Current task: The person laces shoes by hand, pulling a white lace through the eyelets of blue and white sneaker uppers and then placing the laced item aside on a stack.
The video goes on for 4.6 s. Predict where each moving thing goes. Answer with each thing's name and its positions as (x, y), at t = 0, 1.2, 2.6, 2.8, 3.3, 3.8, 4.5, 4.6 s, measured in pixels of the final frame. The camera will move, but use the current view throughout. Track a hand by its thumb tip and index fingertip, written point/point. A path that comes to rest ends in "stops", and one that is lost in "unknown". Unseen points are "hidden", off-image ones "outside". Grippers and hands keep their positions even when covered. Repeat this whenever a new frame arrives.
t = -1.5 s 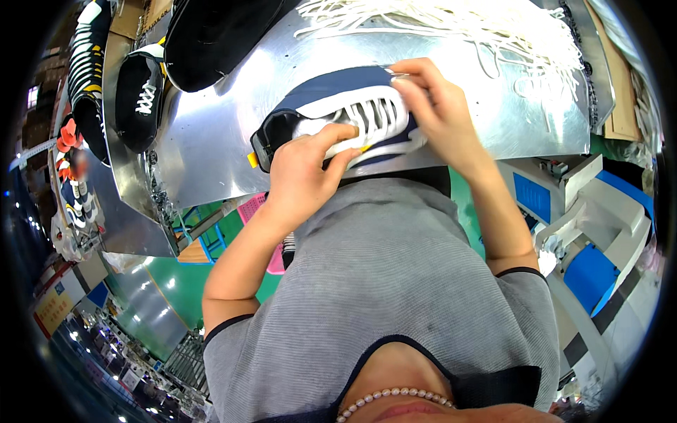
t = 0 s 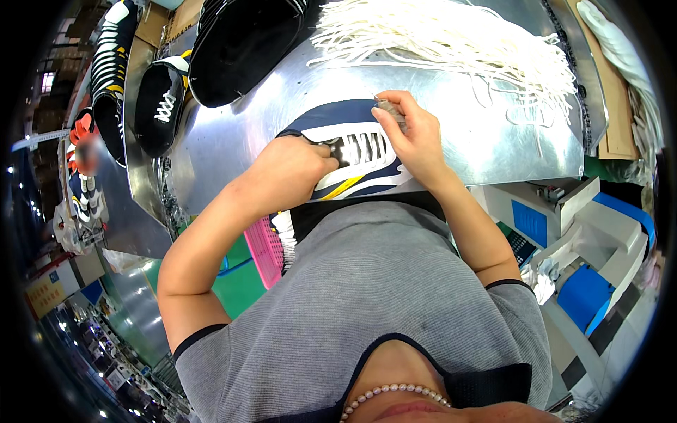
laced blue and white sneaker upper: (347, 148) (171, 77) (165, 76) stops
blue and white sneaker upper: hidden (266, 41) (285, 153) (280, 125) (290, 123) (292, 132) (288, 139) (288, 139)
white shoelace: hidden hidden (321, 172) (337, 167) (340, 181) (339, 181) (354, 174) (348, 173)
small lacing awl: (390, 111) (371, 75) (322, 107) (333, 108) (340, 126) (351, 143) (403, 119) (417, 95)
left hand: (316, 175)/(323, 171) (205, 47)/(204, 45) (269, 120)/(285, 142) (286, 112)/(319, 119) (302, 125)/(309, 114) (310, 136)/(313, 125) (289, 145)/(307, 137) (291, 145)/(308, 136)
right hand: (375, 113)/(381, 99) (370, 80)/(371, 72) (305, 110)/(304, 115) (313, 111)/(311, 114) (314, 132)/(315, 136) (332, 145)/(330, 136) (381, 129)/(380, 109) (374, 119)/(376, 94)

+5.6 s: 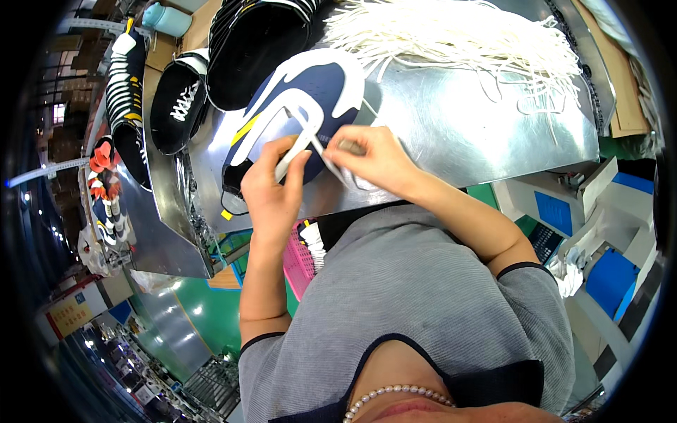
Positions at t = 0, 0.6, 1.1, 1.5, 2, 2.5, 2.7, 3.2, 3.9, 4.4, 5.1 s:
blue and white sneaker upper: (296, 118) (296, 107) (285, 91) (304, 85) (332, 140) (341, 141) (341, 141) (340, 143) (342, 139) (343, 149) (338, 153)
white shoelace: (326, 157) (332, 145) (345, 159) (387, 167) (370, 141) (381, 134) (379, 127) (366, 138) (369, 175) (379, 180) (370, 177)
small lacing awl: (351, 147) (358, 142) (399, 202) (468, 209) (378, 110) (402, 154) (393, 160) (373, 136) (418, 97) (425, 95) (412, 106)
left hand: (304, 153)/(295, 142) (310, 150)/(301, 143) (291, 144)/(281, 135) (301, 122)/(294, 104) (353, 151)/(349, 141) (364, 142)/(354, 144) (363, 141)/(352, 145) (358, 162)/(366, 148) (341, 177)/(344, 163) (355, 163)/(361, 164) (344, 156)/(345, 151)
right hand: (329, 155)/(332, 155) (334, 153)/(341, 157) (386, 217)/(389, 211) (448, 222)/(446, 219) (357, 122)/(356, 119) (385, 154)/(392, 145) (380, 163)/(387, 156) (380, 156)/(383, 133) (393, 101)/(386, 101) (393, 92)/(397, 91) (384, 104)/(388, 105)

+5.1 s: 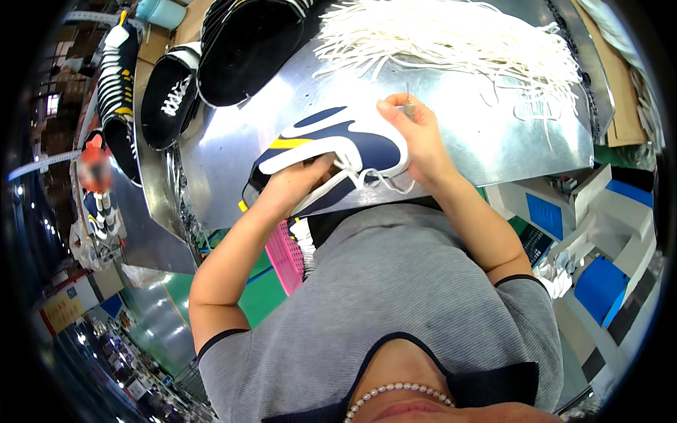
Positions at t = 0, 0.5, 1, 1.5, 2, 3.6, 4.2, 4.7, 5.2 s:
blue and white sneaker upper: (330, 153) (331, 152) (320, 146) (315, 142) (333, 131) (329, 141) (333, 144) (332, 153) (333, 157)
white shoelace: (362, 178) (370, 174) (362, 161) (297, 146) (274, 140) (365, 154) (368, 174) (361, 163) (278, 157)
small lacing awl: (407, 108) (412, 108) (403, 109) (409, 110) (430, 100) (379, 130) (364, 119) (354, 111) (358, 96)
left hand: (336, 156)/(337, 151) (345, 159)/(349, 157) (326, 155)/(325, 158) (203, 155)/(200, 154) (190, 166)/(190, 163) (343, 135)/(342, 133) (350, 148)/(354, 141) (344, 142)/(335, 127) (107, 258)/(110, 258)
right hand: (379, 105)/(383, 106) (391, 111)/(391, 103) (373, 119)/(387, 94) (375, 123)/(389, 110) (402, 107)/(417, 103) (365, 136)/(371, 121) (360, 145)/(367, 137) (348, 116)/(347, 109) (354, 101)/(357, 95)

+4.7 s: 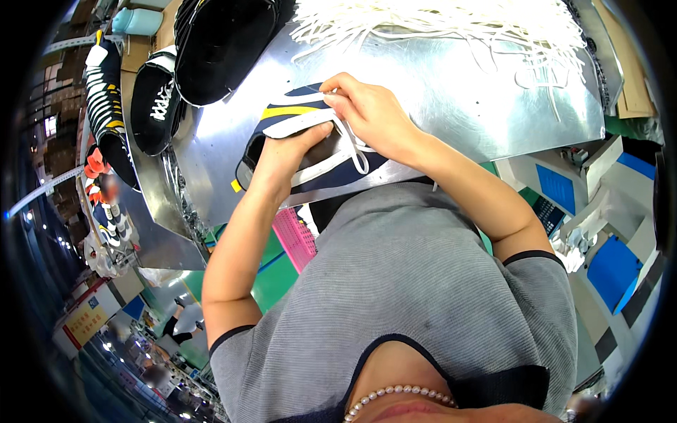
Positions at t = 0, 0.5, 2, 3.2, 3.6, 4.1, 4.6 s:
blue and white sneaker upper: (317, 140) (320, 144) (315, 143) (330, 151) (325, 160) (324, 153) (328, 140)
white shoelace: (351, 146) (254, 155) (339, 139) (337, 158) (354, 162) (341, 162) (318, 155)
small lacing awl: (334, 93) (338, 77) (358, 163) (369, 36) (342, 120) (359, 143) (372, 128)
left hand: (329, 126)/(320, 112) (106, 283)/(110, 281) (332, 168)/(315, 160) (343, 187)/(329, 181) (332, 158)/(296, 127) (326, 150)/(302, 135) (328, 163)/(311, 137)
right hand: (328, 100)/(328, 92) (333, 83)/(337, 75) (353, 165)/(357, 157) (337, 60)/(321, 38) (326, 137)/(323, 131) (347, 148)/(350, 137) (330, 146)/(316, 121)

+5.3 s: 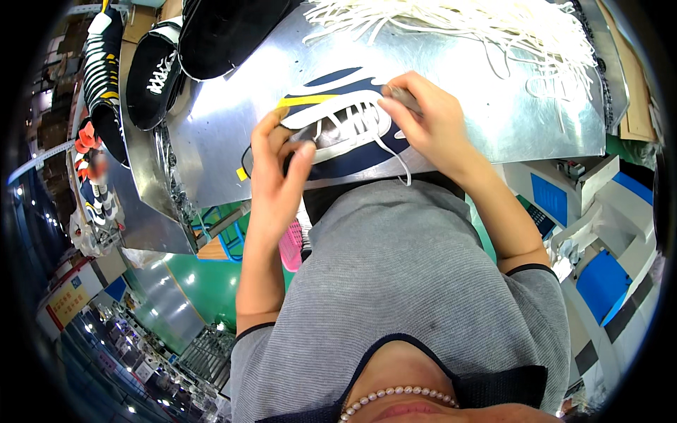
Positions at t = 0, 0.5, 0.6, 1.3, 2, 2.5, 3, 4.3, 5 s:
blue and white sneaker upper: (338, 125) (323, 89) (317, 81) (325, 82) (321, 111) (321, 107) (322, 109) (344, 114) (345, 118)
white shoelace: (362, 125) (343, 112) (328, 93) (350, 115) (349, 100) (350, 96) (356, 104) (364, 115) (379, 115)
small lacing awl: (403, 98) (379, 197) (376, 208) (391, 193) (377, 89) (387, 134) (370, 126) (398, 7) (384, 55)
left hand: (306, 148)/(285, 114) (326, 114)/(319, 99) (323, 111)/(314, 98) (323, 123)/(323, 102) (348, 127)/(332, 110) (350, 123)/(330, 118) (352, 139)/(341, 130) (349, 147)/(353, 140) (351, 153)/(347, 132)
right hand: (381, 102)/(389, 93) (384, 194)/(384, 186) (383, 205)/(383, 196) (373, 204)/(368, 196) (351, 94)/(354, 78) (375, 136)/(383, 127) (366, 127)/(374, 121) (358, 27)/(356, 16) unknown

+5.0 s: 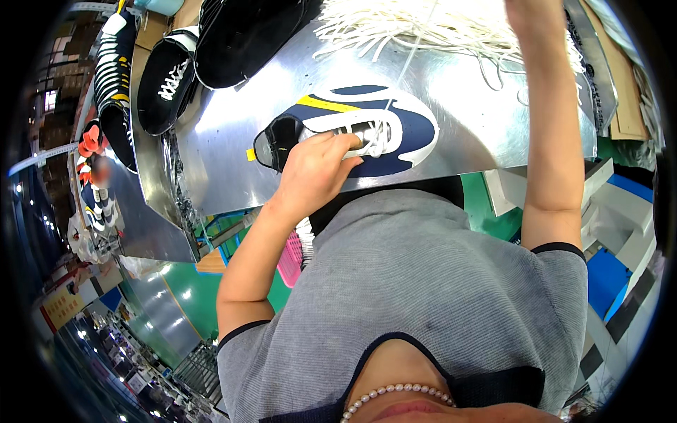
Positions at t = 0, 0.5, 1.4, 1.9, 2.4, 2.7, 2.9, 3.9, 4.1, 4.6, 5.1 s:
blue and white sneaker upper: (349, 130) (338, 136) (333, 139) (340, 142) (345, 142) (341, 138) (341, 138) (346, 127) stops
white shoelace: (381, 125) (363, 135) (364, 149) (369, 145) (361, 142) (351, 142) (350, 139) (364, 128) (360, 123) (356, 115) (362, 119)
small lacing awl: (385, 71) (378, 98) (386, 103) (390, 105) (404, 89) (363, 144) (363, 143) (396, 151) (386, 145) (378, 128) (385, 153)
left hand: (355, 162)/(351, 142) (339, 127)/(326, 99) (347, 135)/(331, 109) (345, 140)/(324, 110) (351, 157)/(322, 108) (345, 140)/(335, 114) (343, 144)/(334, 115) (337, 163)/(325, 137) (336, 154)/(329, 138) (351, 150)/(336, 139) (352, 155)/(343, 137)
right hand: outside (352, 120)/(352, 108) (364, 130)/(367, 115) (376, 116)/(375, 102) (376, 95)/(373, 77) (368, 147)/(350, 132) (362, 146)/(355, 136) (380, 155)/(382, 152) (364, 149)/(367, 146) (355, 134)/(362, 121) (371, 152)/(380, 146)

